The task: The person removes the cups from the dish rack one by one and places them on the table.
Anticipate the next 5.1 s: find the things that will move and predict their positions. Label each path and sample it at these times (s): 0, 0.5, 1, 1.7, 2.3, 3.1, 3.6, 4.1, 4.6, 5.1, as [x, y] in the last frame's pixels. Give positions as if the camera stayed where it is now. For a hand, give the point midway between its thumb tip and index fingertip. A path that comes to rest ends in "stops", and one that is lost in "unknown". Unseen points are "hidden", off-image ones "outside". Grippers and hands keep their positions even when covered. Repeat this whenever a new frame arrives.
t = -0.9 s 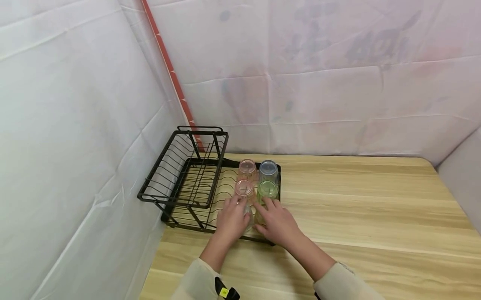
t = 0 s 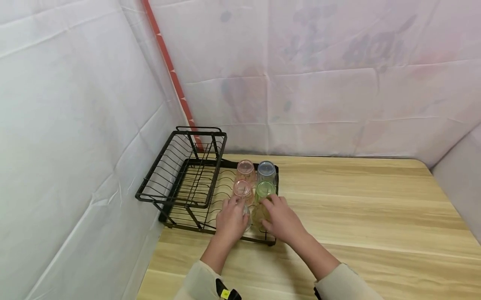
yellow translucent cup: [260, 217] [275, 213] [280, 213] [282, 212] [280, 214] [284, 212] [288, 216] [293, 216] [300, 216] [307, 216]
clear colorless cup: [245, 216] [245, 216] [245, 216] [245, 216] [245, 216] [245, 216] [245, 216] [246, 214] [246, 213] [260, 216]
left hand: [254, 208] [255, 209] [263, 202] [282, 205] [289, 209] [297, 212] [298, 212] [268, 206] [254, 211] [268, 215]
right hand: [268, 214] [289, 212] [297, 212] [301, 212] [291, 218] [294, 211] [295, 215] [300, 217] [303, 216] [310, 219]

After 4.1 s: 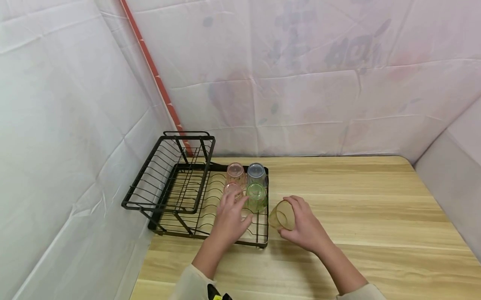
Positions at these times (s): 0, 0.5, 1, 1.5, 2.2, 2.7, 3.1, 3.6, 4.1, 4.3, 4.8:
yellow translucent cup: [283, 217] [290, 216] [297, 215] [309, 213] [333, 203] [349, 194] [370, 190] [395, 193] [398, 190] [398, 190] [396, 195]
clear colorless cup: [232, 217] [235, 216] [248, 218] [260, 220] stops
left hand: [258, 208] [245, 213] [258, 217] [270, 220] stops
right hand: [290, 217] [293, 216] [300, 218] [314, 215] [338, 204] [356, 192] [376, 188] [405, 187] stops

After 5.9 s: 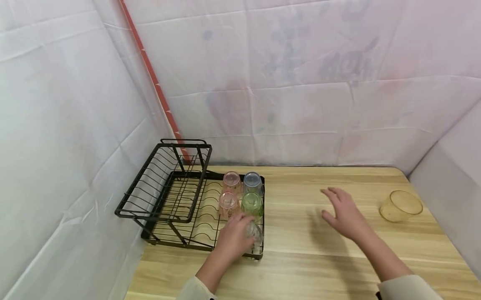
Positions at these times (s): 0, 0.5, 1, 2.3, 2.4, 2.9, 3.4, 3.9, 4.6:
clear colorless cup: [253, 232] [250, 231] [258, 231] [269, 235] [270, 236] [279, 237] [286, 238] [292, 239] [323, 223]
left hand: [263, 232] [255, 230] [260, 230] [272, 232] [273, 232] [276, 219] [270, 204] stops
right hand: [333, 203] [293, 222] [276, 227] [279, 234] [280, 235] [287, 236] [288, 238] [292, 240] [325, 223]

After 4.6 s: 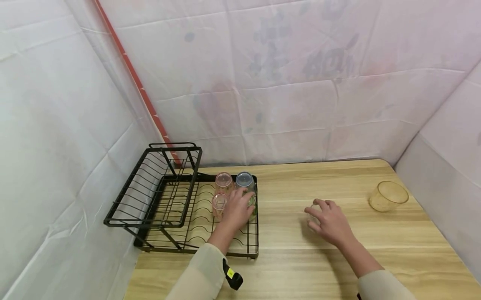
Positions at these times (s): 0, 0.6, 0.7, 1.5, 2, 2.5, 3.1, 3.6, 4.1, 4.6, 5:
clear colorless cup: [314, 219] [342, 206] [344, 205] [352, 201] [354, 202] [353, 202] [362, 198] stops
green translucent cup: [251, 203] [251, 202] [251, 203] [251, 203] [251, 203] [251, 203] [251, 204] [251, 205] [250, 206] [259, 208] [266, 214]
right hand: [318, 218] [349, 199] [351, 197] [359, 194] [361, 199] [360, 195] [354, 189] [335, 193] [312, 206] [294, 207] [289, 206]

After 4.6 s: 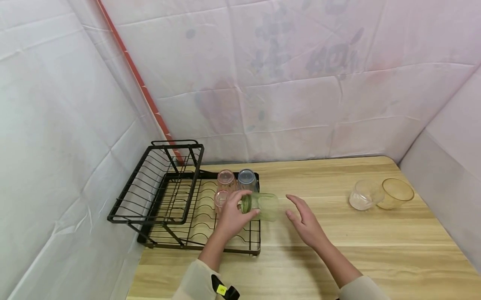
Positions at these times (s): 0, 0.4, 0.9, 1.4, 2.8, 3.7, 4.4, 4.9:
green translucent cup: [261, 206] [268, 212] [268, 214] [267, 215] [278, 222] [295, 224] [315, 207] [328, 197]
pink translucent cup: [222, 201] [222, 201] [222, 201] [222, 201] [227, 202] [248, 206] stops
left hand: [264, 203] [267, 207] [269, 210] [268, 210] [240, 197] [260, 205] stops
right hand: [296, 205] [290, 203] [288, 208] [285, 212] [289, 219] [299, 225] [318, 207] [333, 195]

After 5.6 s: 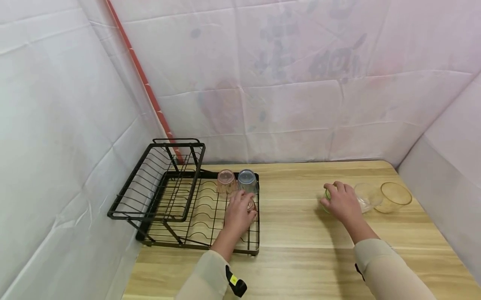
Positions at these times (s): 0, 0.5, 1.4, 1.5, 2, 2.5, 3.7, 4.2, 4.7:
green translucent cup: [329, 197] [329, 197] [331, 195] [331, 196] [339, 198] stops
pink translucent cup: [250, 206] [250, 206] [250, 206] [251, 206] [249, 206] [249, 208] [265, 216] [267, 215] [282, 210]
left hand: [263, 205] [263, 205] [264, 205] [264, 205] [262, 204] [256, 199] [265, 209] [267, 208] [271, 191]
right hand: [335, 193] [334, 193] [335, 191] [334, 191] [316, 199] [295, 208] [282, 211] [283, 212] [297, 211]

